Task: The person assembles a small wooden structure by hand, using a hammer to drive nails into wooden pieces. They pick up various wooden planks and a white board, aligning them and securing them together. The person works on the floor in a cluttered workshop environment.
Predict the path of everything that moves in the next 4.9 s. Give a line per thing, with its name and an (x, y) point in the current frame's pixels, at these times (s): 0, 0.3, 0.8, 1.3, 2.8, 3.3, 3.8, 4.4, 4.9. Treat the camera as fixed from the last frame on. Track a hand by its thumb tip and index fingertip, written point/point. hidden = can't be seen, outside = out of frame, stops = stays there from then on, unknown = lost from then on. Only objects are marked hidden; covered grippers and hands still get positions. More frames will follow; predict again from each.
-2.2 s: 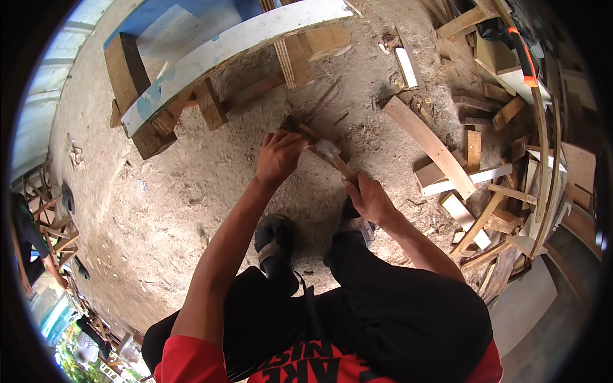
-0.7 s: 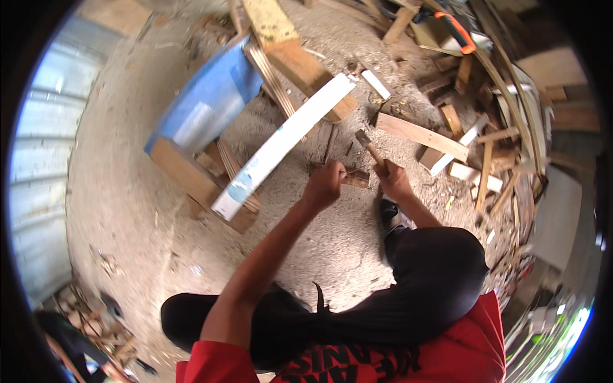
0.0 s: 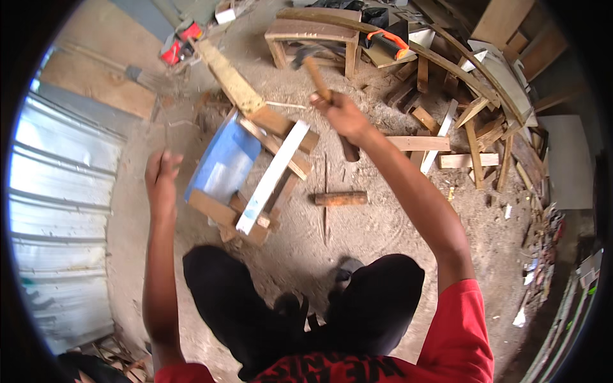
claw hammer with wooden handle: (326, 99) (303, 105) (301, 111) (324, 125) (350, 147) (351, 148) (395, 193) (360, 233) (357, 230)
wooden frame with blue panel and white slat: (251, 158) (246, 157) (245, 153) (263, 156) (267, 157) (267, 157) (273, 163) stops
long metal nail: (167, 137) (186, 167) (182, 159) (188, 142) (301, 174) (307, 173) hidden hidden hidden
left hand: (171, 155)/(176, 154) (185, 175)/(192, 174) (183, 166)/(189, 164) (192, 153)/(197, 150) (281, 177)/(281, 173) (286, 177)/(286, 171) (328, 271)/(328, 268) (336, 207)/(336, 203) (335, 200)/(334, 199)
right hand: (310, 98)/(316, 106) (284, 107)/(295, 114) (287, 117)/(304, 120) (310, 127)/(324, 134) (330, 149)/(344, 158) (330, 145)/(343, 158) (386, 189)/(385, 201) (354, 237)/(357, 246) (350, 233)/(355, 240)

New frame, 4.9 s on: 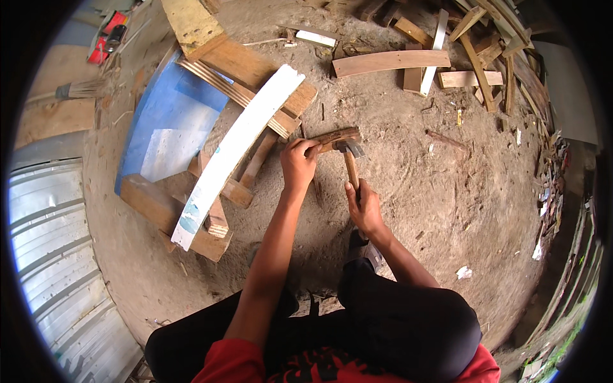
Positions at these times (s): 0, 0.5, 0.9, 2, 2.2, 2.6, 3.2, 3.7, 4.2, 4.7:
claw hammer with wooden handle: (354, 179) (355, 173) (357, 143) (364, 174) (356, 171) (365, 166) (350, 174) (346, 175) (348, 170) (356, 170)
right hand: (347, 185)/(355, 192) (347, 179)/(356, 177) (347, 150)/(357, 151) (357, 177)/(365, 181) (351, 175)/(361, 180) (363, 168)/(364, 184) (348, 178)/(353, 190) (342, 178)/(351, 184) (344, 173)/(352, 182) (351, 172)/(356, 182)

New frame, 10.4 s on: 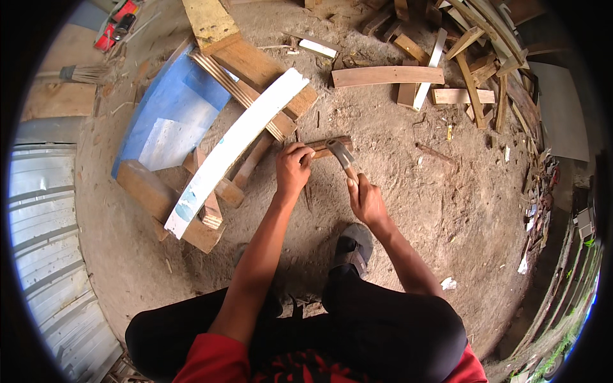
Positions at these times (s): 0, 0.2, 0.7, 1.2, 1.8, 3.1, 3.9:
claw hammer with wooden handle: (352, 177) (348, 170) (355, 165) (366, 173) stops
wooden frame with blue panel and white slat: (215, 115) (215, 115) (215, 115) (215, 115) (215, 115) (209, 107) (209, 104)
long metal nail: hidden hidden hidden (336, 156) (337, 104) (313, 92) (309, 75)
left hand: (312, 154)/(311, 152) (311, 152)/(310, 149) (309, 153)/(310, 149) (329, 156)/(330, 152) (333, 109)/(331, 93) (268, 111)/(281, 80) (272, 113)/(278, 80)
right hand: (350, 180)/(356, 185) (345, 174)/(352, 181) (352, 171)/(358, 179) (339, 174)/(339, 159) (327, 121)/(330, 116) (318, 103)/(321, 100) (321, 78)/(329, 67)

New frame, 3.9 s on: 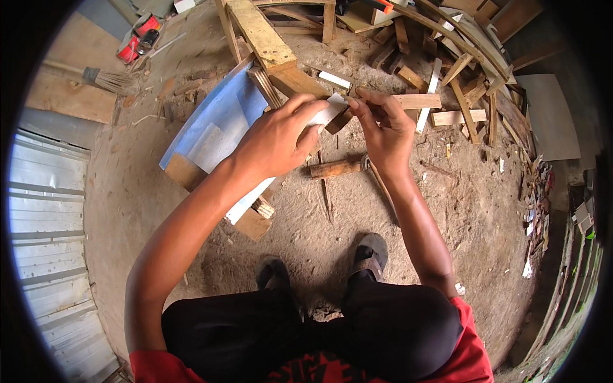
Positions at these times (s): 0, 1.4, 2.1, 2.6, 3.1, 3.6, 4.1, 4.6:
wooden frame with blue panel and white slat: (256, 120) (256, 118) (256, 118) (256, 117) (255, 116) (253, 118) (251, 121) (237, 113)
long metal nail: (345, 101) (344, 121) (345, 121) (343, 117) (337, 119) (332, 121) (389, 112) hidden
right hand: (354, 104)/(359, 96) (337, 129)/(334, 117) (337, 130)/(332, 117) (334, 128)/(337, 118) (334, 127)/(339, 118) (336, 125)/(335, 119) (394, 116)/(396, 112) (363, 106)/(363, 110)

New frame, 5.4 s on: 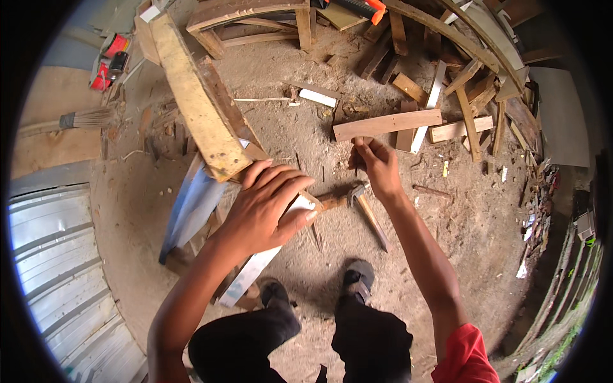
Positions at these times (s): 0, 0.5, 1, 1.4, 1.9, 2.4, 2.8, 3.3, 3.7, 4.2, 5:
small black plastic bag: hidden outside outside outside outside outside outside hidden hidden (419, 170) (385, 185)
left hand: (307, 210)/(310, 180) outside/(440, 343) unknown
right hand: (359, 138)/(352, 148) (576, 251)/(408, 287) unknown

